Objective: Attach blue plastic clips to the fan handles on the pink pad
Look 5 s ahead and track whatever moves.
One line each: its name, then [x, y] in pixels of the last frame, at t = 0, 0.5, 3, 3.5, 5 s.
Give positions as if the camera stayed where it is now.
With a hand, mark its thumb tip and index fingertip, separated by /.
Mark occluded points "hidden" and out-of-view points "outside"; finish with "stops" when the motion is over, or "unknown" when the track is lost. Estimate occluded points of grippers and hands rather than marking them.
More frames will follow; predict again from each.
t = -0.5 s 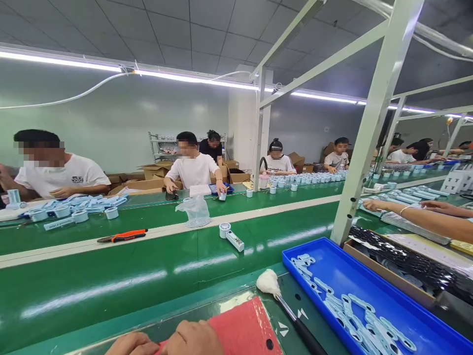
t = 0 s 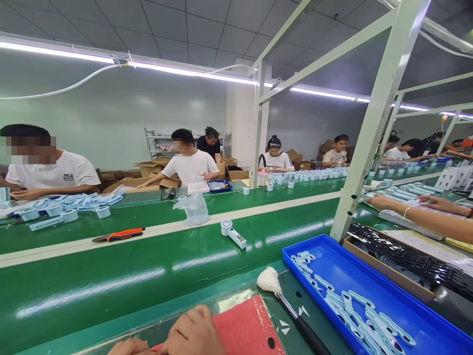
light blue handheld fan: hidden outside [196, 248] stops
light blue plastic clip: hidden hidden [236, 339] [205, 345] outside
right hand: outside/[160, 354] outside [242, 338]/[235, 336] [214, 354]/[212, 354] outside

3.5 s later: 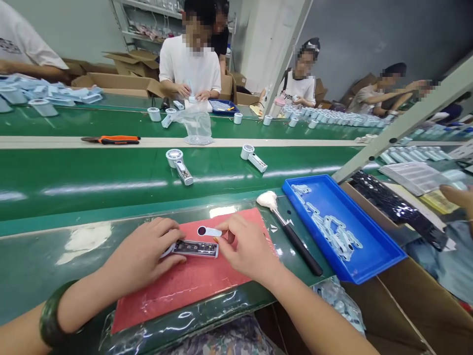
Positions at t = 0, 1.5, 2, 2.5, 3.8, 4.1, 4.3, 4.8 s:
light blue handheld fan: [188, 248] [182, 267] [186, 265] hidden [179, 170] stops
light blue handheld fan: hidden hidden hidden hidden hidden [79, 190] [170, 234] [178, 246]
light blue plastic clip: [210, 232] [188, 263] [193, 261] hidden [182, 175] stops
light blue plastic clip: hidden hidden hidden hidden [233, 232] [225, 234] [232, 237] [195, 239]
left hand: [182, 252]/[182, 243] [175, 272]/[189, 260] [173, 265]/[185, 258] unknown
right hand: [220, 238]/[218, 238] [192, 276]/[182, 254] [201, 265]/[193, 242] [309, 195]/[302, 191] [235, 235]/[227, 232] [228, 232]/[222, 231] [235, 238]/[231, 238] [203, 241]/[199, 241]

